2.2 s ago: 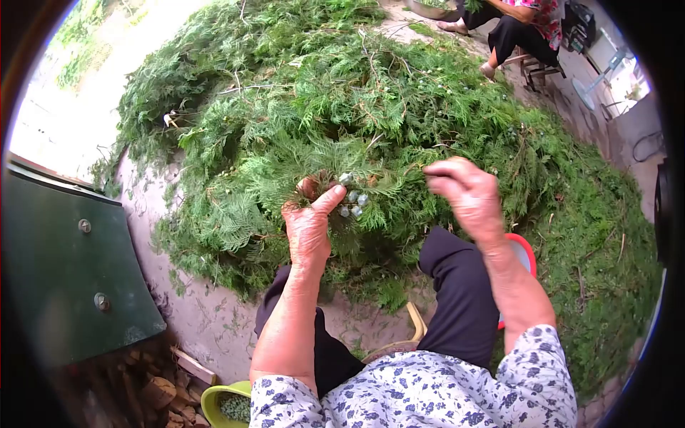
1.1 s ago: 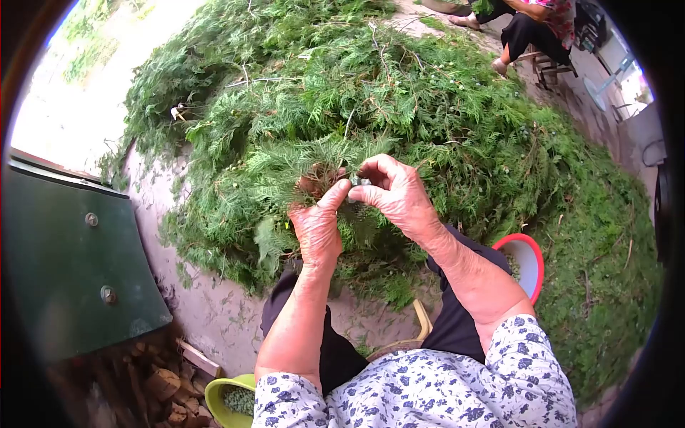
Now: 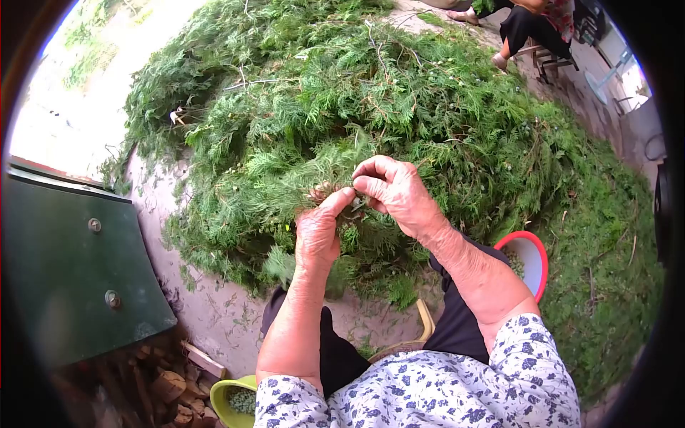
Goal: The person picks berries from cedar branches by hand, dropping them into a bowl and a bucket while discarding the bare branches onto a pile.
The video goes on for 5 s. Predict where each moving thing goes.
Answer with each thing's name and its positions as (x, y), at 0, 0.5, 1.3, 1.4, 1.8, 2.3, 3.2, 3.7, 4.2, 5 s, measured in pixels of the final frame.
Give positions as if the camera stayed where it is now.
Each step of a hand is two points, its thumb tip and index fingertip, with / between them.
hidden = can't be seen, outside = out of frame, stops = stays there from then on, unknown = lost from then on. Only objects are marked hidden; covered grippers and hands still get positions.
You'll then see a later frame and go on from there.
cedar branch with long curved stem: (319, 182) (307, 181) (302, 185) (304, 184) (308, 182) (299, 185) (295, 312) (302, 334) (311, 364) (161, 257)
handful of blue-green cedar berries: hidden hidden hidden (367, 188) (390, 183) (418, 177) (524, 271) hidden hidden hidden
left hand: (347, 191)/(343, 184) (330, 179)/(330, 186) (321, 176)/(322, 181) (327, 178)/(323, 180) (334, 180)/(326, 180) (316, 178)/(315, 178) (221, 291)/(235, 301) (231, 305)/(244, 324) (243, 323)/(259, 315) (188, 287)/(190, 285)
right hand: (356, 183)/(356, 174) (369, 163)/(367, 161) (363, 174)/(362, 173) (345, 197)/(350, 186) (356, 179)/(350, 186) (421, 155)/(410, 159) (532, 264)/(532, 255) (531, 221)/(529, 203) (428, 322)/(433, 323) (195, 203)/(210, 178)

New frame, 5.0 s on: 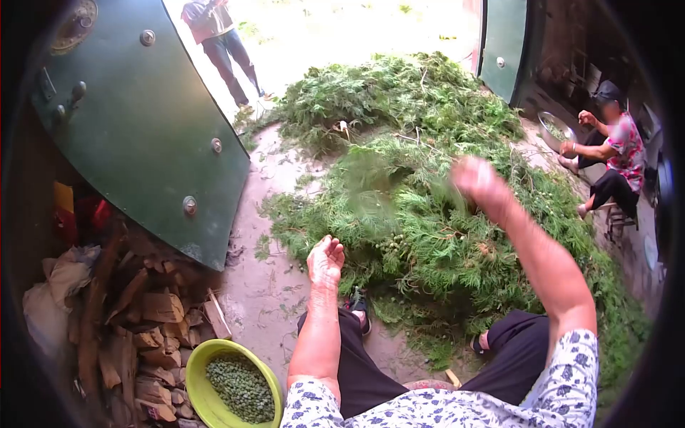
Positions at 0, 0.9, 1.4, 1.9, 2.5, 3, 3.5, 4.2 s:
fan-shaped cedar frond: hidden (433, 229) (445, 248) (436, 239) (452, 258) stops
large cedar bough with bare stem: hidden (432, 148) (432, 148) (432, 148) (432, 148) (421, 169) (423, 159) (423, 159)
left hand: (326, 238)/(328, 238) (334, 214)/(338, 212) (360, 209)/(362, 208) (386, 211)/(387, 210) (410, 215)/(410, 214) (395, 208)/(396, 207) (400, 204)/(400, 203) (421, 207)/(421, 205)
right hand: (455, 178)/(456, 174) (464, 239)/(460, 233) (470, 253)/(471, 252) (472, 243)/(469, 235) (450, 189)/(457, 174) (473, 226)/(470, 223) (460, 232)/(462, 223) (489, 205)/(490, 205)

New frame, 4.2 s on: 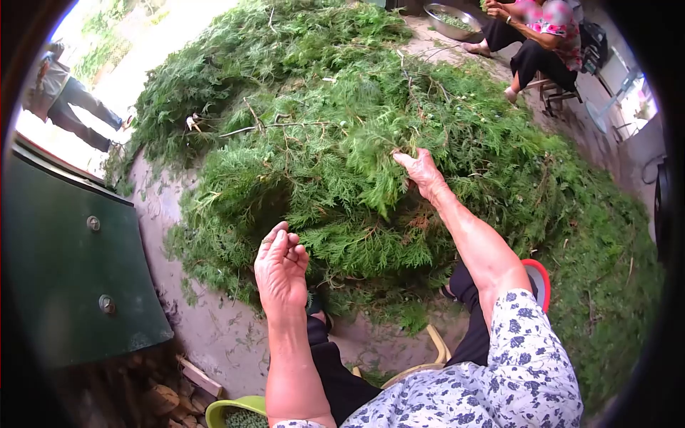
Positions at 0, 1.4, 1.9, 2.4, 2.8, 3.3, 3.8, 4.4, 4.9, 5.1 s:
small cedar sprig: (377, 166) (325, 210) (359, 239) (228, 99) hidden hidden hidden hidden hidden hidden
bright green cedar sprig: hidden hidden hidden hidden (369, 169) (363, 204) (351, 234) (357, 232) (348, 221) (350, 224)
handful of green cedar berries: hidden hidden hidden hidden hidden hidden (364, 240) (370, 237) (374, 219) (372, 221)
left hand: (280, 232)/(282, 225) (331, 215)/(338, 206) (353, 237)/(345, 225) (262, 232)/(265, 224) (279, 225)/(283, 217) (311, 219)/(309, 210) (345, 220)/(337, 211) (350, 222)/(342, 213) (345, 218)/(333, 208) (359, 226)/(340, 206)
right hand: (393, 153)/(395, 150) (353, 247)/(346, 193) (367, 250)/(360, 229) (271, 65)/(268, 72) (378, 136)/(376, 122) (375, 168)/(376, 167) (405, 174)/(411, 160) (374, 219)/(369, 215) (367, 232)/(366, 218) (369, 227)/(367, 218)

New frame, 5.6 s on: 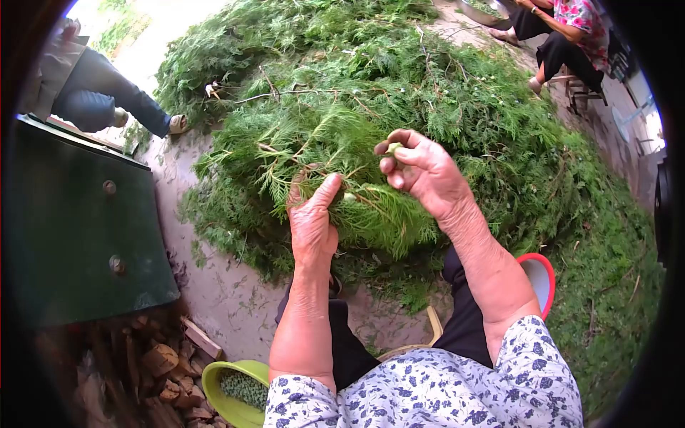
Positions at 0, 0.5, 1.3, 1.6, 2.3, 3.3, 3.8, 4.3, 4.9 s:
bright green cedar sprig: (345, 184) (316, 164) (330, 175) (318, 163) (333, 176) (318, 211) (346, 259) hidden hidden
handful of green cedar berries: (394, 151) (363, 184) (412, 159) (427, 151) hidden hidden hidden hidden hidden
left hand: (339, 177)/(322, 161) (346, 181)/(324, 162) (302, 173)/(294, 165) (307, 171)/(290, 160) (302, 170)/(307, 162) (316, 212)/(318, 190) (215, 220)/(195, 209) (186, 231)/(174, 224) (217, 203)/(209, 193)
right hand: (399, 143)/(394, 138) (359, 200)/(354, 178) (399, 154)/(393, 152) (430, 125)/(409, 131) (517, 192)/(513, 179) (409, 187)/(393, 179) (427, 267)/(421, 264) (274, 19)/(288, 4) (330, 145)/(331, 132)

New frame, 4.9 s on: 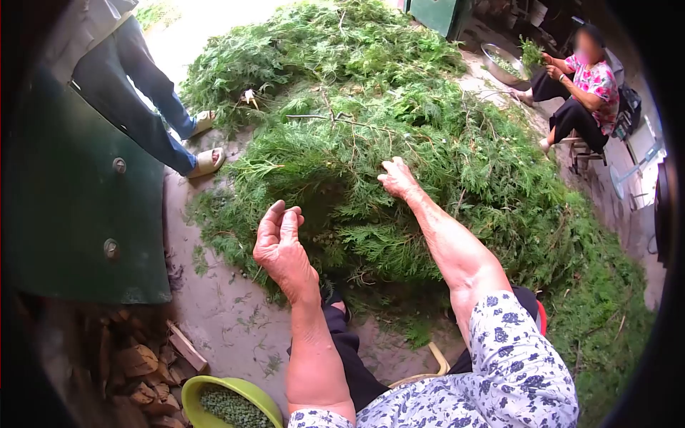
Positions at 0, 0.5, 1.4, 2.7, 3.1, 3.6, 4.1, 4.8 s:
forked cedar branch with grey stem: hidden (343, 165) (468, 179) (430, 255) (424, 250) (429, 239) (435, 245) (425, 252)
left hand: (292, 213)/(282, 200) (306, 210)/(300, 201) (396, 231)/(399, 227) (434, 226)/(430, 218) (407, 214)/(405, 211) (402, 212)/(407, 211) (433, 221)/(421, 200) (416, 209)/(416, 214)
right hand: (379, 179)/(380, 167) (338, 150)/(348, 132) (520, 134)/(508, 131) (443, 220)/(440, 210) (494, 193)/(482, 195) (497, 184)/(489, 178) (465, 218)/(454, 204) (478, 202)/(470, 200)

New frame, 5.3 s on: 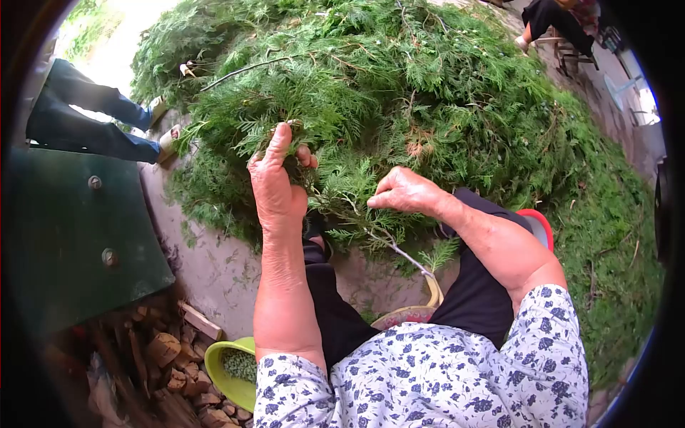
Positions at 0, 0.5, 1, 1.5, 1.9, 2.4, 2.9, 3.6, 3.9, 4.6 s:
forked cedar branch with grey stem: (321, 182) (319, 187) (318, 163) (281, 170) (284, 151) (292, 151) (298, 196) (351, 167) (344, 285) hidden
left hand: (279, 124)/(291, 131) (258, 138)/(278, 143) (317, 148)/(306, 138) (249, 140)/(237, 148) (233, 139)/(235, 145) (267, 131)/(258, 131) (210, 160)/(217, 152) (223, 171)/(226, 159) (185, 198)/(185, 193) (164, 216)/(162, 215)
right hand: (371, 202)/(382, 204) (343, 237)/(348, 240) (347, 219)/(353, 216) (430, 94)/(416, 97) (529, 178)/(526, 179) (492, 151)/(497, 119) (445, 187)/(444, 191) (476, 169)/(469, 162) (438, 254)/(446, 239) (269, 26)/(262, 24)

